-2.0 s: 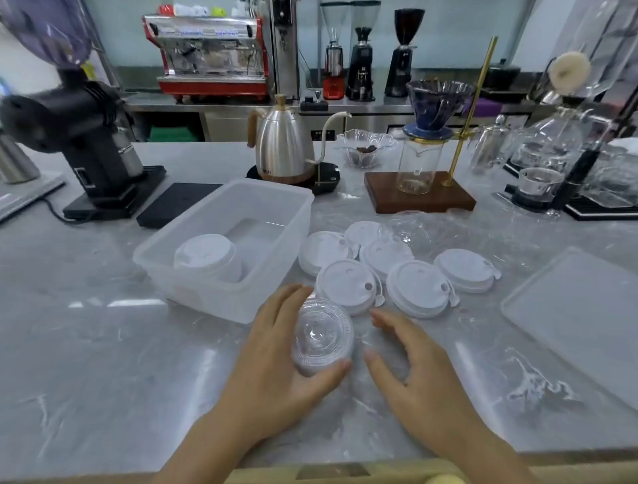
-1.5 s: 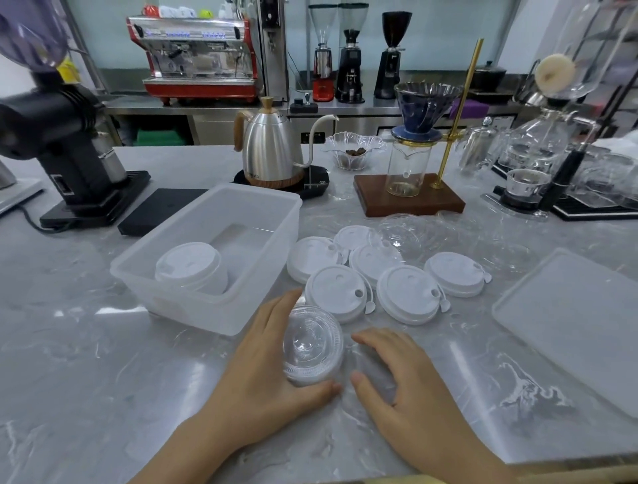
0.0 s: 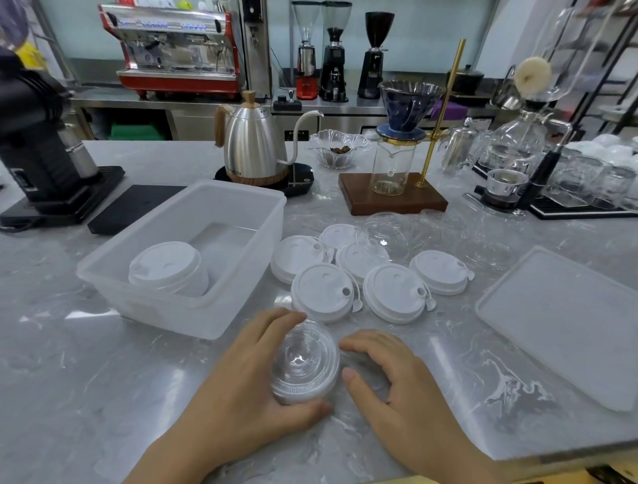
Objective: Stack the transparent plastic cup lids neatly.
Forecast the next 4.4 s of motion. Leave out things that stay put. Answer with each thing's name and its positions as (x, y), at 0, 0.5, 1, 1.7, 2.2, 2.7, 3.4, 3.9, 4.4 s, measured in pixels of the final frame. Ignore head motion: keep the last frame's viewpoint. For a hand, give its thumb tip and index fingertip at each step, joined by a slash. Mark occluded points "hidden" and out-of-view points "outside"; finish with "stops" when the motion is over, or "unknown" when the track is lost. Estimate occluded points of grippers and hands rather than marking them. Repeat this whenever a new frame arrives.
stack of clear plastic lids: (304, 361) (305, 361) (306, 361) (298, 366) (302, 364) (307, 367) (331, 265) (323, 245) (309, 229)
clear plastic lid: (379, 237) (384, 235) (379, 225) (298, 354) (300, 355) hidden hidden hidden hidden
left hand: (329, 417)/(314, 320) (338, 424)/(315, 312) (337, 411)/(314, 311) (327, 423)/(302, 303) (318, 411)/(309, 308) (328, 418)/(300, 297) (298, 213)/(361, 228) (330, 214)/(335, 206) (309, 204)/(321, 198)
right hand: (344, 372)/(336, 350) (368, 252)/(390, 216) (356, 241)/(390, 197) (283, 411)/(277, 343) (280, 401)/(279, 355) (294, 373)/(294, 322) (344, 259)/(345, 217) (387, 216)/(380, 200) (365, 229)/(377, 197)

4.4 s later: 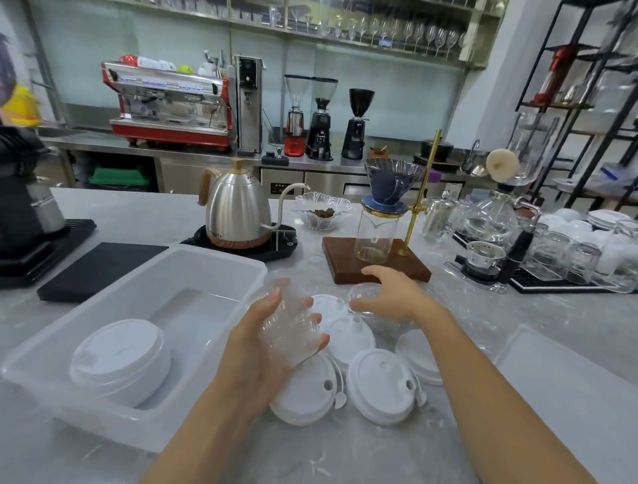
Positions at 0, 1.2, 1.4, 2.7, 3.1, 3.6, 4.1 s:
stack of clear plastic lids: (289, 322) (280, 314) (274, 310) (286, 319) (287, 315) (278, 302) (272, 299)
clear plastic lid: (368, 298) (332, 259) (295, 279) hidden hidden hidden hidden
clear plastic lid: (392, 314) (392, 314) (390, 312) (379, 299) (348, 253) (296, 272) (297, 268)
left hand: (290, 300)/(304, 283) (290, 295)/(296, 286) (293, 279)/(288, 265) (317, 323)/(303, 278) (320, 318)/(294, 271) (332, 329)/(279, 264) (316, 325)/(275, 264)
right hand: (349, 304)/(361, 268) (335, 279)/(328, 235) (307, 300)/(294, 244) (372, 321)/(366, 275) (352, 269)/(335, 220) (301, 303)/(281, 239) (309, 301)/(283, 250)

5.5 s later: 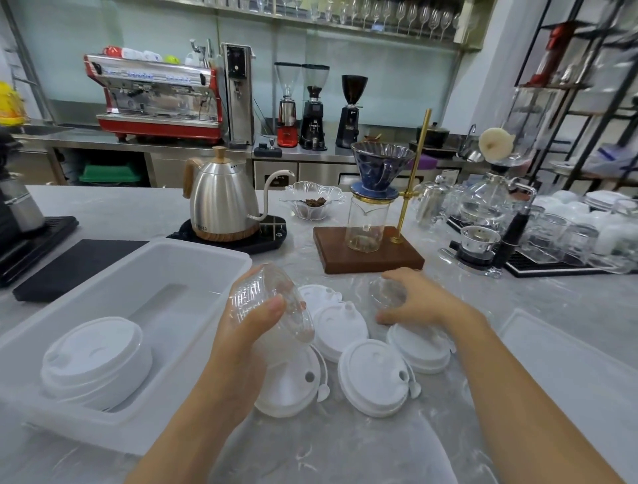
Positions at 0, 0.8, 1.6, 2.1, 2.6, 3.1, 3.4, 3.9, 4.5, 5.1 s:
stack of clear plastic lids: (271, 309) (266, 311) (264, 304) (255, 306) (260, 308) (259, 308) (260, 304) (252, 304) (261, 309) (260, 310)
clear plastic lid: (390, 293) (372, 264) (289, 293) hidden hidden hidden hidden hidden hidden hidden
clear plastic lid: hidden (382, 294) hidden hidden (367, 289) (315, 259) (281, 291) hidden hidden hidden
left hand: (293, 308)/(297, 286) (282, 297)/(290, 289) (276, 274)/(268, 261) (272, 295)/(283, 284) (273, 299)/(285, 288) (274, 292)/(283, 286) (278, 281)/(279, 260) (265, 290)/(291, 274) (269, 294)/(283, 281) (269, 294)/(287, 285)
right hand: (373, 316)/(381, 273) (360, 286)/(363, 238) (292, 333)/(269, 258) (294, 302)/(272, 249) (351, 308)/(364, 271) (320, 300)/(301, 223) (291, 336)/(261, 248) (289, 297)/(270, 230) (388, 320)/(385, 272) (386, 314)/(385, 273)

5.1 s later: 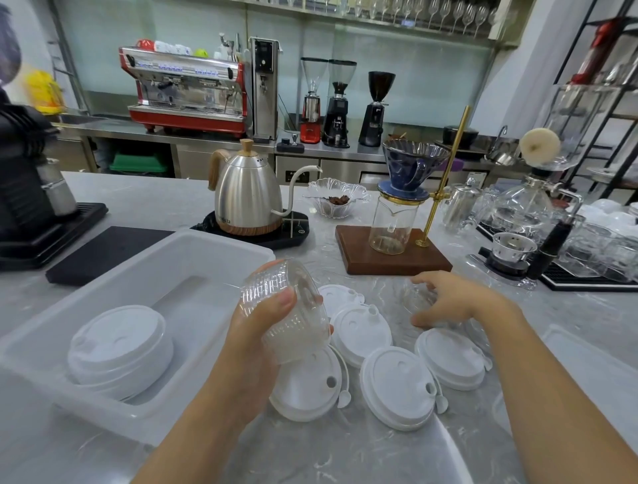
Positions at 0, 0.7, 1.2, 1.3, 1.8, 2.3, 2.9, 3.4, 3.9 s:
clear plastic lid: (423, 297) (317, 286) (307, 301) hidden hidden hidden hidden hidden hidden
clear plastic lid: hidden hidden hidden hidden (513, 334) (480, 317) (464, 309) (480, 325) (413, 298)
left hand: (299, 296)/(311, 286) (302, 293)/(312, 270) (298, 279)/(314, 257) (295, 281)/(315, 258) (296, 291)/(319, 265) (285, 303)/(313, 287) (286, 299)/(314, 285) (282, 297)/(313, 284) (295, 307)/(320, 290)
right hand: (410, 321)/(410, 277) (325, 323)/(301, 238) (310, 342)/(286, 255) (310, 343)/(285, 257) (306, 342)/(283, 253) (394, 283)/(410, 246) (424, 320)/(442, 285) (448, 335)/(457, 295) (418, 305)/(442, 280)

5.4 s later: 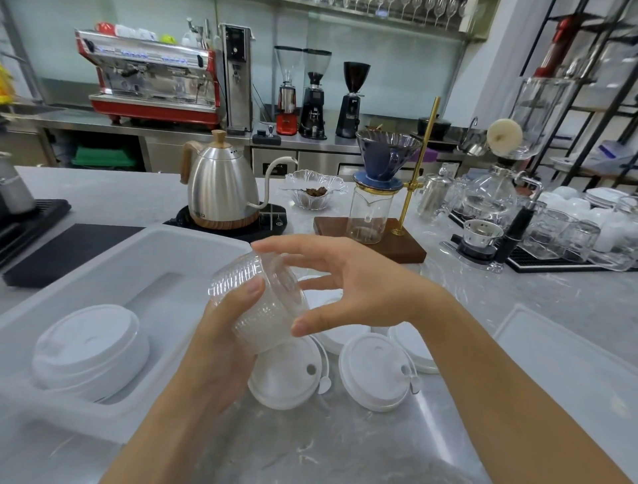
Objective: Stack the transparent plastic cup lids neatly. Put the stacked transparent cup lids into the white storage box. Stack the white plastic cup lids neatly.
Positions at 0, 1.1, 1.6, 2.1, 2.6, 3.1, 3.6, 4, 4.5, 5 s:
stack of clear plastic lids: (258, 301) (279, 304) (135, 210) (147, 252) (157, 263) (158, 283) (144, 286) (155, 288) stops
left hand: (272, 275)/(299, 255) (275, 285)/(315, 274) (136, 175)/(155, 194) (141, 231)/(143, 238) (151, 262)/(114, 267) (156, 263)/(138, 262) (135, 256)/(100, 268) (214, 190)/(210, 240) (296, 323)/(274, 369) (311, 410)/(273, 318)
right hand: (290, 327)/(260, 247) (280, 304)/(272, 274) (150, 200)/(167, 201) (167, 240)/(180, 240) (191, 266)/(197, 259) (189, 278)/(198, 269) (175, 260)/(183, 256) (261, 202)/(257, 217) (378, 338)/(376, 317) (343, 397)/(365, 317)

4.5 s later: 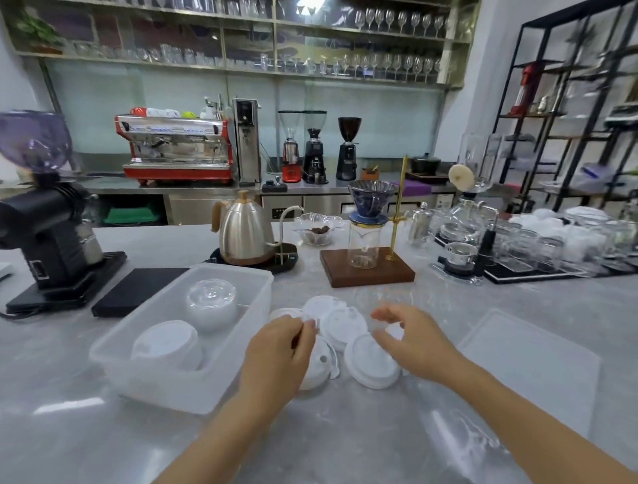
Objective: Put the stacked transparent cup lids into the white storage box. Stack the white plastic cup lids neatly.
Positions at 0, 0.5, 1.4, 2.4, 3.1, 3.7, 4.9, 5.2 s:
white plastic cup lid: (315, 363) (308, 361) (304, 349) (306, 352) (283, 354) (280, 351) (296, 346) (300, 352)
white plastic cup lid: (371, 360) (367, 358) (312, 331) (312, 342) (287, 344) (285, 343) (302, 337) (303, 343)
white plastic cup lid: (344, 326) (344, 326) (344, 326) (344, 326) (344, 326) (342, 328) (310, 334) (309, 340)
left hand: (310, 321)/(297, 349) (325, 383)/(293, 323) (332, 367)/(297, 312) (325, 344)/(306, 308) (275, 320)/(298, 313) (270, 312)/(300, 312) (323, 350)/(299, 306) (325, 359)/(305, 306)
right hand: (371, 331)/(369, 317) (349, 378)/(362, 319) (322, 337)/(311, 305) (310, 364)/(308, 329) (335, 308)/(333, 287) (339, 346)/(337, 297) (310, 334)/(306, 317) (308, 340)/(305, 326)

